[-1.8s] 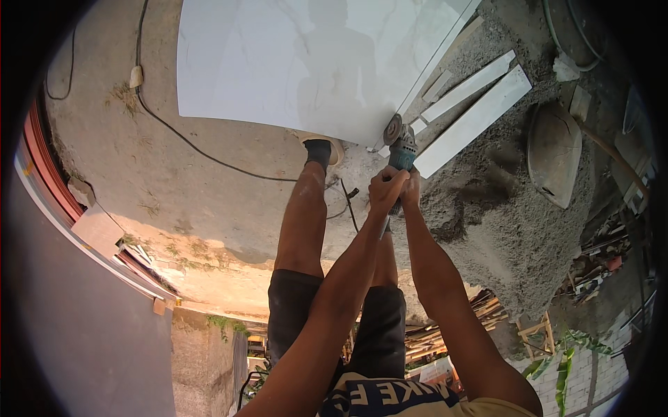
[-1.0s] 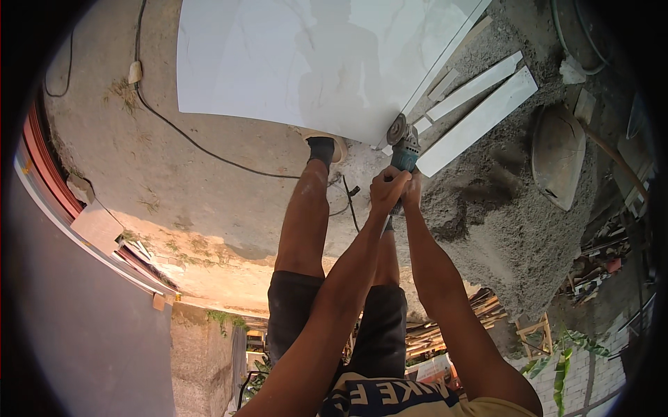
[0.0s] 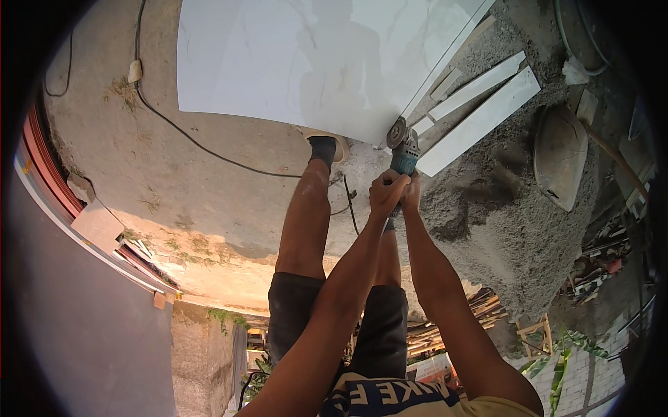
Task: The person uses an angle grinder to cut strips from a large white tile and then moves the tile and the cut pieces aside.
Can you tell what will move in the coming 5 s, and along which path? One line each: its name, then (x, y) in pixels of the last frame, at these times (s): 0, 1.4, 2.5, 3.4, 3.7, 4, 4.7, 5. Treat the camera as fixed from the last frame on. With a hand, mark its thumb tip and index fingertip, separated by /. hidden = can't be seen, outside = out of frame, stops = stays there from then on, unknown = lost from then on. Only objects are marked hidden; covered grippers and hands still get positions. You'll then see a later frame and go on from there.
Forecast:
teal angle grinder: (404, 158) (400, 165) (395, 174) (408, 196) (439, 216) (445, 228) (412, 168) (400, 167)
long thin white tile strip: (448, 56) (448, 56) (448, 56) (448, 56) (448, 56) (458, 43) (497, 104) (497, 104)
left hand: (406, 179)/(402, 183) (400, 187)/(396, 192) (397, 194)/(392, 198) (401, 214)/(391, 210) (417, 165)/(404, 146) (446, 115)/(427, 96) (418, 184)/(387, 168) (415, 192)/(393, 174)
right hand: (395, 173)/(402, 167) (390, 180)/(395, 175) (385, 189)/(391, 184) (396, 206)/(397, 205) (426, 224)/(427, 223) (435, 235)/(435, 231) (400, 182)/(403, 176) (388, 180)/(391, 177)

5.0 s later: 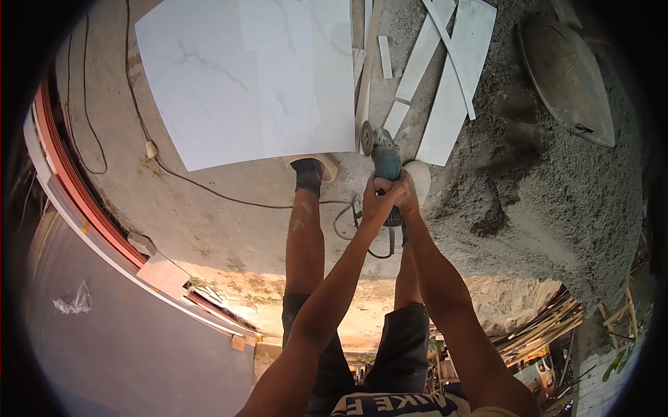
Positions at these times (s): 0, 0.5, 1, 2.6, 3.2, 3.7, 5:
teal angle grinder: (387, 165) (384, 165) (380, 165) (379, 170) (379, 175) (380, 169) (419, 189)
left hand: (406, 186)/(386, 175) (399, 184)/(390, 176) (397, 184)/(390, 179) (395, 189)/(389, 184) (394, 195)/(389, 190) (394, 191)/(390, 186) (427, 197)/(402, 200)
right hand: (378, 183)/(387, 179) (379, 182)/(386, 179) (377, 184)/(384, 178) (379, 187)/(386, 183) (378, 191)/(387, 183) (378, 188)/(387, 181) (398, 210)/(413, 203)

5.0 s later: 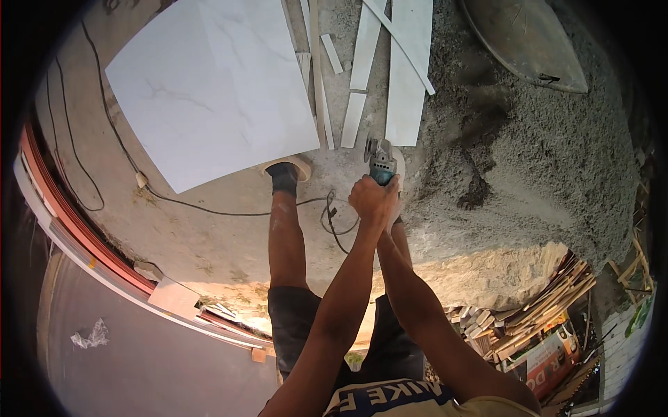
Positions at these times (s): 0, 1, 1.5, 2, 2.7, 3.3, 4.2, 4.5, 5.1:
teal angle grinder: (382, 170) (377, 103) (374, 101) (371, 105) stops
left hand: (396, 177)/(373, 185) (369, 187)/(359, 183) (367, 179)/(360, 177) (335, 165)/(338, 163) (234, 294)/(234, 288) (334, 353)/(326, 345) (208, 379)/(217, 366) (194, 363)/(195, 349) (109, 334)/(102, 319)
right hand: (373, 195)/(388, 186) (375, 117)/(374, 111) (372, 116)/(374, 111) (373, 118)/(380, 113) (399, 230)/(410, 230) (487, 260)/(492, 244) (191, 367)/(182, 348) (266, 337)/(276, 320) (148, 259)/(157, 235)

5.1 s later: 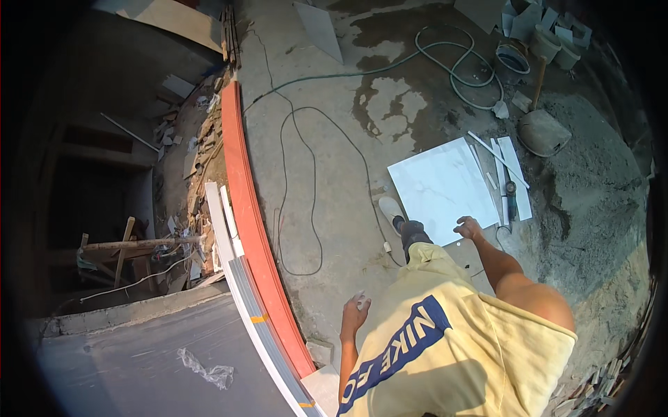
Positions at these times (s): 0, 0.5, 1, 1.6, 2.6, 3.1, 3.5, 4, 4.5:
large white marble-look tile: (443, 192) (443, 192) (443, 192) (443, 192) (447, 189) (452, 187) (438, 164) (431, 103) (433, 54)
left hand: (367, 302)/(360, 294) (304, 214)/(305, 215) (285, 114)/(286, 117) (430, 90)/(435, 89) (468, 143)/(468, 140) (478, 153)/(477, 148) (468, 119)/(466, 115) (433, 34)/(428, 34) outside/(395, 3)
right hand: (453, 230)/(457, 223) (397, 150)/(403, 146) (409, 214)/(410, 219) (380, 187)/(381, 195) (387, 192)/(382, 187) (391, 193)/(385, 186) (371, 192)/(353, 189) (387, 168)/(369, 167) (449, 110)/(441, 121)

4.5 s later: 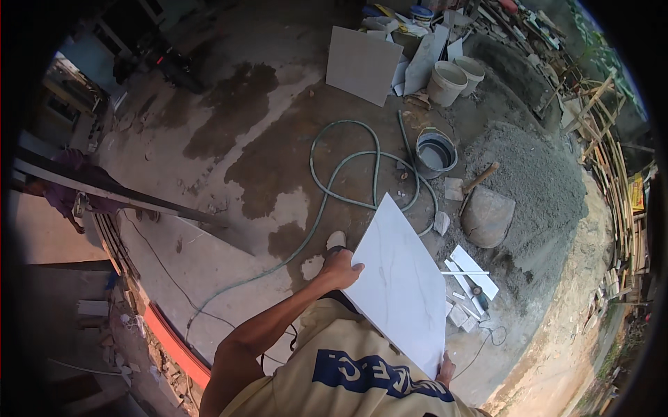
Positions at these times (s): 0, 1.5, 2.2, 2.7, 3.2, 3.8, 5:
large white marble-look tile: (402, 281) (361, 79) (349, 85) (355, 72) (361, 62) stops
left hand: (361, 265)/(349, 261) (303, 54)/(300, 61) (311, 65)/(308, 69) (318, 51)/(319, 52) (322, 43)/(324, 49) (337, 58)/(333, 62) (344, 91)/(349, 96)
right hand: (447, 352)/(439, 358) (401, 87)/(407, 96) (386, 86)/(391, 92) (396, 76)/(396, 80) (404, 55)/(403, 62) (352, 74)/(347, 83) (256, 159)/(255, 160)

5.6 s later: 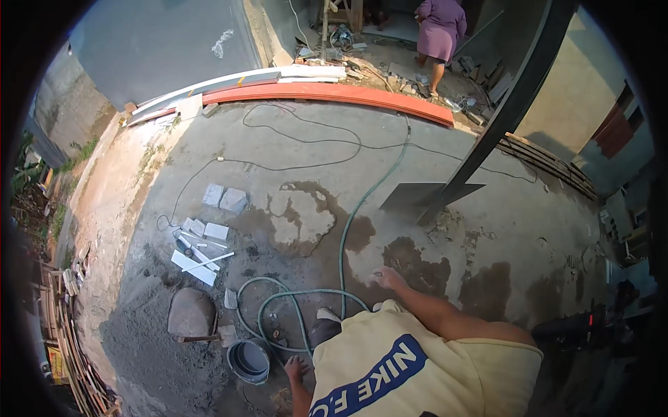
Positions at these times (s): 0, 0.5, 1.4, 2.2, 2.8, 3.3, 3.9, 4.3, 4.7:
large pale square tile: (428, 196) (428, 196) (428, 196) (428, 196) (428, 196) (434, 198) (438, 183) (439, 174) (434, 158)
left hand: (293, 355)/(295, 354) (266, 275)/(262, 274) (303, 205)/(302, 211) (322, 114)/(319, 117) (360, 121)/(357, 125) (377, 94)/(375, 96) (341, 103)/(337, 106) (343, 110)/(338, 113) (328, 119)/(324, 124)
right hand: (371, 279)/(373, 277) (423, 278)/(430, 282) (426, 215)/(425, 221) (403, 209)/(400, 216) (436, 242)/(430, 254) (421, 208)/(421, 221) (425, 194)/(424, 201) (436, 188)/(436, 195) (438, 174)/(442, 180)

